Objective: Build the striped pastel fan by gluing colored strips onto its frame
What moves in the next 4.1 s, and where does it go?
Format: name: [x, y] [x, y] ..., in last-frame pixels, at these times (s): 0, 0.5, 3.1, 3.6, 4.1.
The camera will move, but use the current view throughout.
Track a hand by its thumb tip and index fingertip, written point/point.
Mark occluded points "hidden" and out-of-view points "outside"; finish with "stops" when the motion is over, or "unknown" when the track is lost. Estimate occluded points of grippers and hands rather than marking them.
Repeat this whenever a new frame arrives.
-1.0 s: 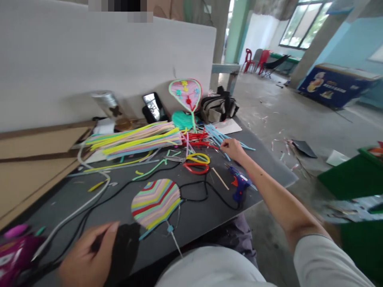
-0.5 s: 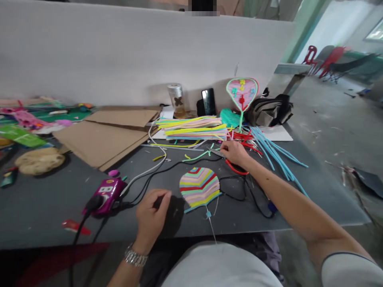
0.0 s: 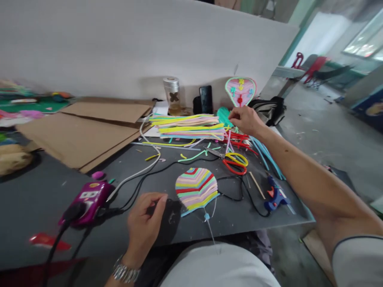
long light blue pipe cleaner: hidden hidden [317, 175] [257, 202] [229, 207]
right hand: [233, 122]/[229, 122] [226, 129]/[225, 128] [292, 150]/[294, 149] [237, 194]/[233, 197] [219, 210]/[213, 215]

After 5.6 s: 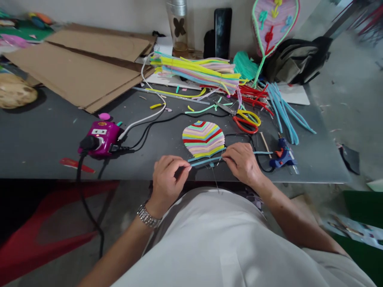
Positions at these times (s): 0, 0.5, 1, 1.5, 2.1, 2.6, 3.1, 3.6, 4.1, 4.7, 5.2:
long light blue pipe cleaner: [231, 155] [229, 156] [229, 151] [227, 150] [228, 148] [228, 147] [228, 147] [228, 147] stops
left hand: [188, 166]/[188, 168] [187, 163]/[188, 166] [187, 162]/[187, 165] [186, 162]/[185, 163] [188, 161]/[188, 163] [188, 161]/[187, 164] [187, 162]/[187, 163] [186, 162]/[187, 163] [188, 162]/[188, 163] [188, 161]/[189, 162] [193, 159]/[194, 164]
right hand: [225, 156]/[223, 159] [229, 155]/[230, 157] [229, 149]/[229, 151] [231, 149]/[228, 151] [230, 148]/[228, 149] [230, 147]/[227, 147] [230, 147]/[228, 148] [231, 147]/[229, 148] [231, 146]/[229, 149] [233, 147]/[231, 149] [235, 146]/[232, 149]

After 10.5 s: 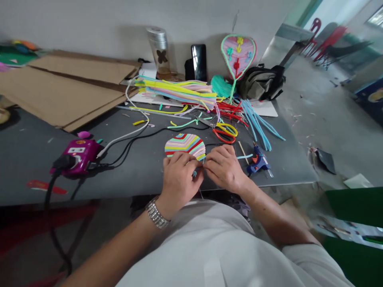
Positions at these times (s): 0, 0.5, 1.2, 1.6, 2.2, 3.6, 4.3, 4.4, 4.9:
long light blue pipe cleaner: [218, 160] [208, 127] [207, 110] [243, 108] [247, 112] [252, 117] stops
red and yellow scissors: [221, 131] [221, 131] [241, 141] [252, 162] [252, 161] [235, 126] [237, 131] stops
short light blue pipe cleaner piece: hidden hidden hidden hidden hidden [179, 142] [195, 158] [196, 159] [195, 172]
left hand: [200, 167]/[201, 168] [181, 145]/[182, 147] [199, 133]/[194, 134] [231, 135]/[228, 134] [236, 138]/[233, 138] [183, 149]/[185, 147] [199, 165]/[196, 159] [197, 167]/[195, 161] [184, 177]/[187, 180]
right hand: [206, 164]/[206, 170] [235, 132]/[232, 132] [238, 153]/[248, 148] [250, 173]/[256, 171] [252, 170]/[256, 170] [234, 131]/[241, 132] [196, 160]/[200, 160] [197, 160]/[201, 161] [205, 166]/[204, 167]

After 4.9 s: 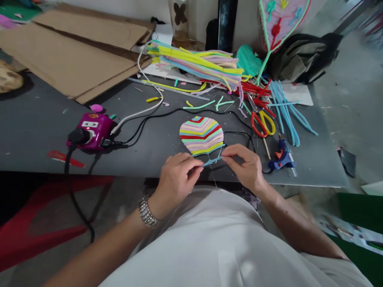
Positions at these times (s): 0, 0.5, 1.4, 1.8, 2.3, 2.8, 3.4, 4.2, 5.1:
short light blue pipe cleaner piece: [212, 161] [207, 155] [205, 154] [215, 152] [213, 152] [204, 154] [202, 155] [209, 154] [214, 152]
left hand: [200, 166]/[203, 169] [197, 158]/[200, 160] [213, 177]/[211, 163] [212, 176]/[211, 164] [211, 177]/[212, 164] [212, 177]/[213, 164] [191, 157]/[194, 155] [203, 154]/[204, 156] [210, 164]/[209, 170]
right hand: [223, 156]/[222, 157] [217, 153]/[212, 157] [218, 152]/[212, 152] [232, 148]/[230, 150] [225, 149]/[224, 152] [212, 154]/[212, 157] [212, 153]/[212, 157] [213, 153]/[212, 158] [214, 165]/[216, 164]

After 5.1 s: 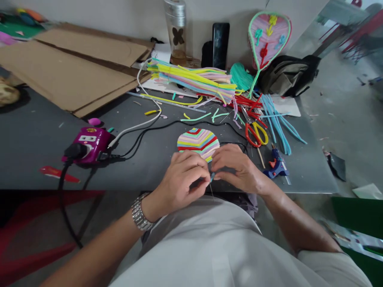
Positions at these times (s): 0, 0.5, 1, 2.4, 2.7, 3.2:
left hand: [207, 177]/[206, 183] [198, 163]/[198, 167] [197, 166]/[202, 169] [206, 181]/[206, 168] stops
right hand: [212, 178]/[214, 176] [217, 158]/[215, 162] [218, 157]/[215, 162] [225, 163]/[218, 160] [222, 165]/[212, 159] [222, 166]/[213, 160]

